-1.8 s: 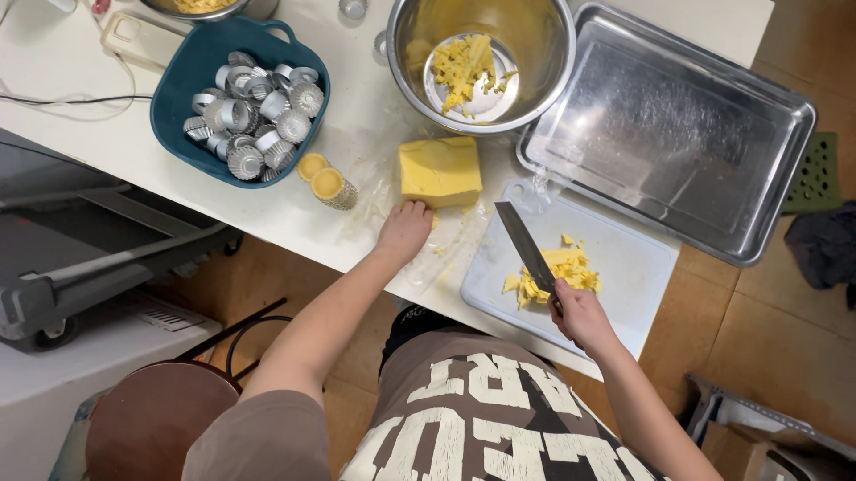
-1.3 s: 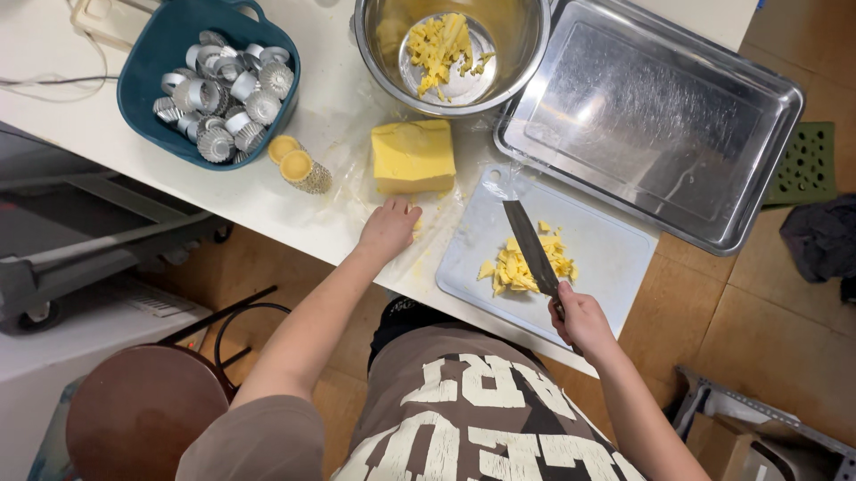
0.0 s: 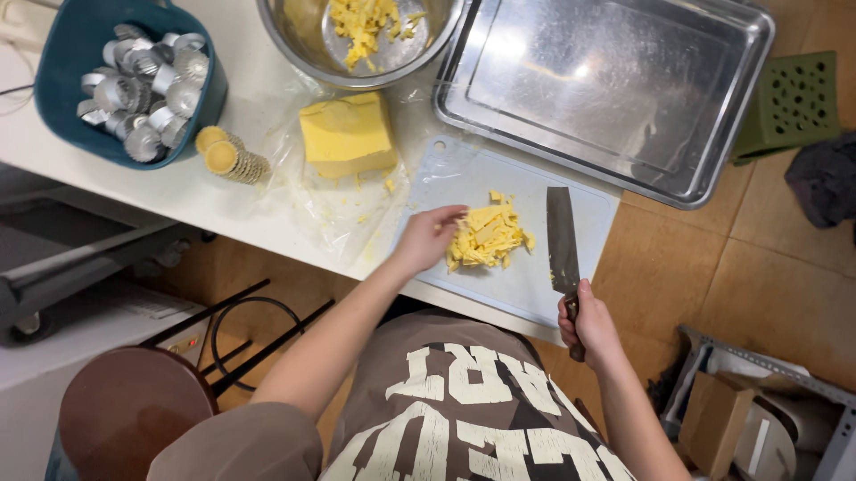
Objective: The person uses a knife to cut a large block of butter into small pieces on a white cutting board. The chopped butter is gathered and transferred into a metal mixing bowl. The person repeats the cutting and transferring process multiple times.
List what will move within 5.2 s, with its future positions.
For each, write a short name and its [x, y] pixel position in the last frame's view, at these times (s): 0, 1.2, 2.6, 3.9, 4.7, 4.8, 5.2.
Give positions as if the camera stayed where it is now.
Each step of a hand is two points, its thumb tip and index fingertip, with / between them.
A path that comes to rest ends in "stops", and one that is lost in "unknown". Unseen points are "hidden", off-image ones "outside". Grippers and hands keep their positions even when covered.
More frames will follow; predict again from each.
kitchen knife with a brown handle: [566, 262] [545, 250] [553, 253] [456, 244] [401, 228] [393, 231] [394, 236]
left hand: [453, 225]/[464, 208] [395, 197]/[371, 177] [450, 223]/[463, 206] [350, 225]/[350, 215] [348, 210]/[348, 193] [352, 215]/[348, 193] [350, 246]/[351, 222]
right hand: [585, 279]/[567, 315] [567, 262]/[557, 301] [575, 268]/[560, 305] [474, 258]/[470, 281] [412, 251]/[405, 276] [402, 252]/[394, 277] [395, 256]/[384, 279]

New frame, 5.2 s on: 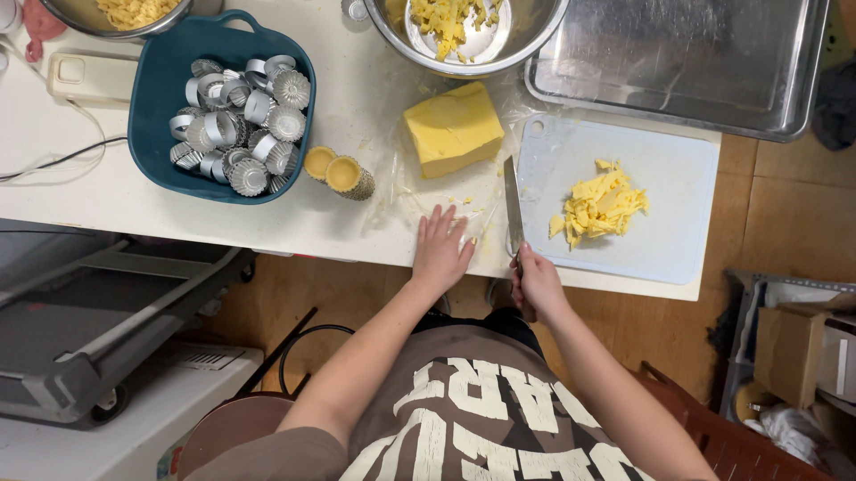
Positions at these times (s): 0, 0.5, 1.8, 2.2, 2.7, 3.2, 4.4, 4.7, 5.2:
kitchen knife with a brown handle: [516, 224] [504, 237] [488, 221] [475, 228] [472, 234] [462, 249] [689, 255] [688, 232] [679, 221]
left hand: [471, 243]/[464, 219] [458, 223]/[456, 204] [449, 211]/[444, 189] [442, 207]/[437, 186] [432, 207]/[426, 185] [439, 205]/[425, 181] [609, 190]/[597, 154] [582, 214]/[588, 195] [583, 233]/[559, 198]
right hand: [523, 244]/[513, 269] [516, 252]/[508, 280] [493, 241]/[480, 262] [485, 250]/[477, 276] [486, 254]/[483, 281] [480, 262]/[475, 290] [725, 266]/[723, 299] [718, 240]/[714, 273] [705, 229]/[698, 261]

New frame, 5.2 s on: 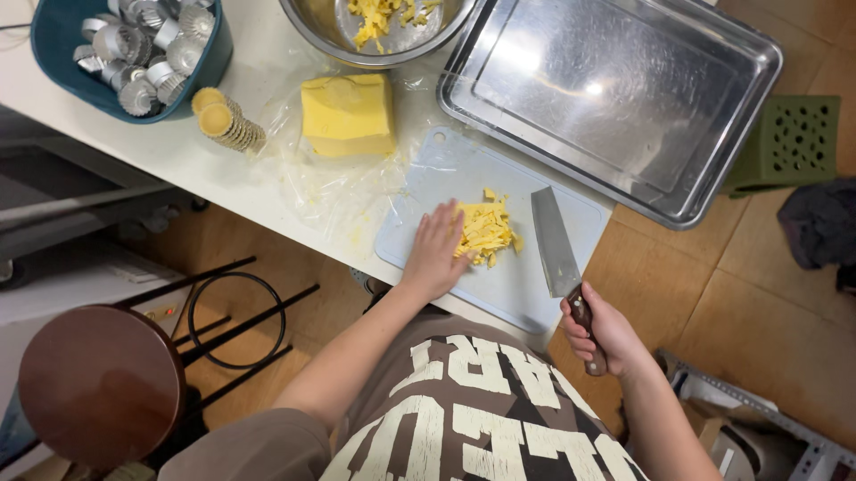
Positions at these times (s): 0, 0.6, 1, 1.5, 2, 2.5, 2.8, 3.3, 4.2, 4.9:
kitchen knife with a brown handle: [564, 267] [557, 256] [542, 255] [521, 247] [508, 256] [502, 258] [505, 241] [531, 253] [524, 244] [511, 260]
pile of chopped butter: [484, 228] [507, 225] [498, 236] [498, 236] [498, 236] [498, 236] [498, 236] [498, 236] [494, 239] [502, 252]
left hand: [471, 251]/[458, 210] [500, 226]/[495, 197] [458, 235]/[453, 208] [483, 208]/[483, 175] [530, 187]/[529, 147] [520, 194]/[522, 151] [446, 201]/[442, 165] [416, 196]/[424, 177] [476, 227]/[482, 210] [517, 193]/[504, 151]
right hand: [586, 282]/[569, 312] [570, 279]/[556, 306] [552, 282]/[541, 308] [540, 276]/[530, 304] [522, 272]/[525, 303] [511, 272]/[518, 290] [530, 265]/[529, 297] [552, 276]/[544, 308] [546, 269]/[543, 300] [522, 267]/[533, 287]

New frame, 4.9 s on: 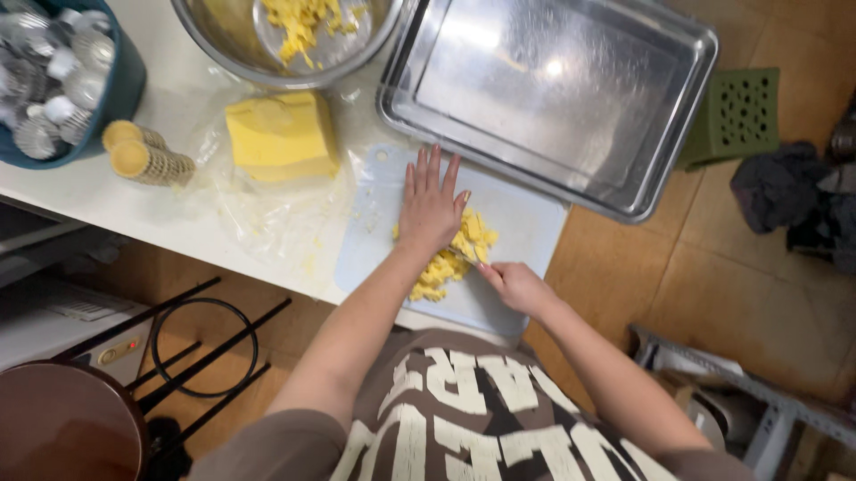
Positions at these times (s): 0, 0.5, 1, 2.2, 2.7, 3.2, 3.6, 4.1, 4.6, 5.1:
kitchen knife with a brown handle: [468, 259] [470, 249] [474, 245] [470, 244] [468, 239] [469, 235] [471, 239] [466, 235] [462, 243] [499, 244]
left hand: [464, 193]/[445, 153] [460, 183]/[439, 144] [451, 184]/[434, 146] [449, 180]/[431, 141] [445, 180]/[431, 142] [444, 179]/[432, 142] [438, 180]/[429, 146] [436, 183]/[429, 146] [433, 192]/[423, 157] [417, 314]/[389, 252]
right hand: [479, 265]/[493, 283] [483, 253]/[493, 268] [488, 245]/[503, 256] [485, 241]/[495, 252] [483, 246]/[498, 258] [481, 244]/[494, 253] [483, 245]/[498, 256] [482, 238]/[509, 261] [478, 246]/[503, 268] [519, 260]/[520, 293]

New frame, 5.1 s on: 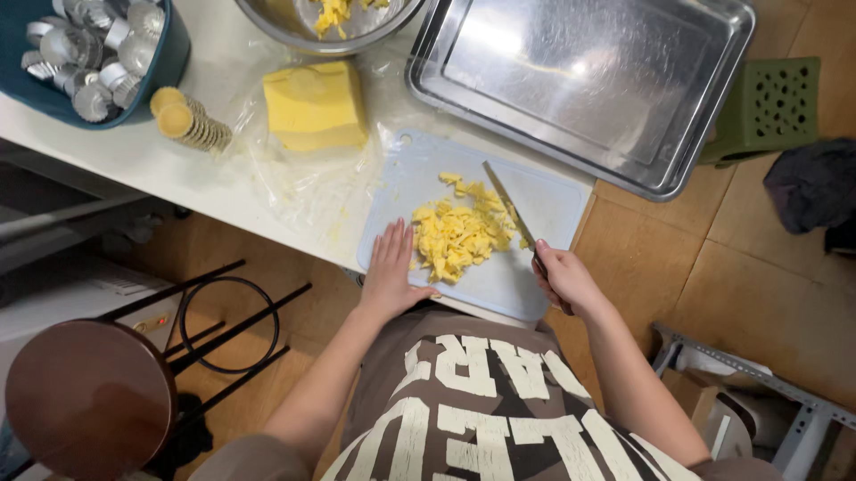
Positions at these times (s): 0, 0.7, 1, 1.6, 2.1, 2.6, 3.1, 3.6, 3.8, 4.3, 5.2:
kitchen knife with a brown handle: [519, 224] [536, 219] [532, 219] [527, 220] [486, 233] [466, 254] [466, 243] [476, 243] [470, 245] [481, 234] [484, 241]
left hand: [433, 292]/[407, 229] [438, 244]/[437, 209] [433, 231]/[431, 202] [462, 217]/[456, 204] [413, 208]/[402, 174] [450, 194]/[429, 157] [450, 185]/[431, 148] [459, 178]/[445, 141] [457, 184]/[441, 147] [464, 170]/[452, 132] [476, 181]/[477, 142]
right hand: [538, 242]/[538, 275] [555, 239]/[549, 271] [553, 238]/[547, 272] [547, 243]/[547, 275] [511, 249]/[517, 266] [478, 263]/[502, 276] [477, 251]/[499, 265] [486, 248]/[508, 263] [485, 255]/[509, 268] [490, 236]/[511, 249] [495, 252]/[510, 279]

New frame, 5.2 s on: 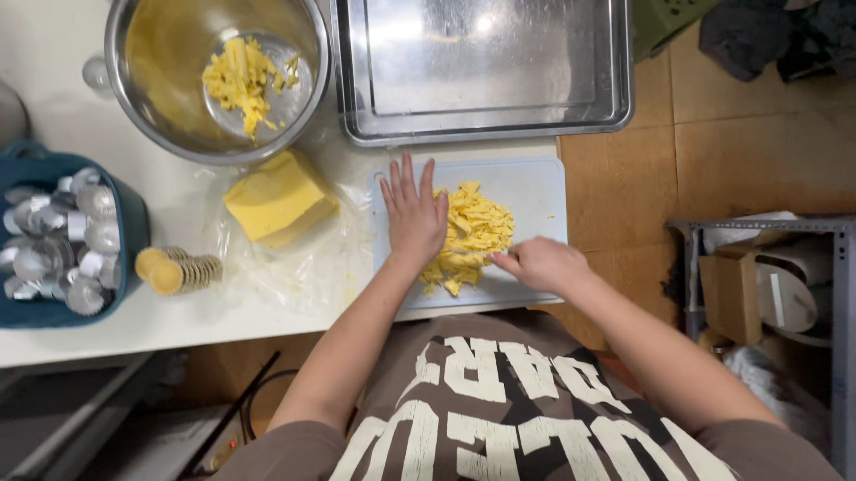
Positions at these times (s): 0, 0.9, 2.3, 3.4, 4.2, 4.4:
left hand: [444, 199]/[427, 165] [447, 205]/[438, 168] [466, 185]/[457, 146] [470, 185]/[465, 146] [501, 185]/[515, 147] [499, 181]/[508, 141]
right hand: [491, 256]/[518, 271] [481, 264]/[502, 276] [486, 254]/[504, 272] [490, 254]/[501, 274] [490, 260]/[494, 280] [488, 260]/[495, 280]

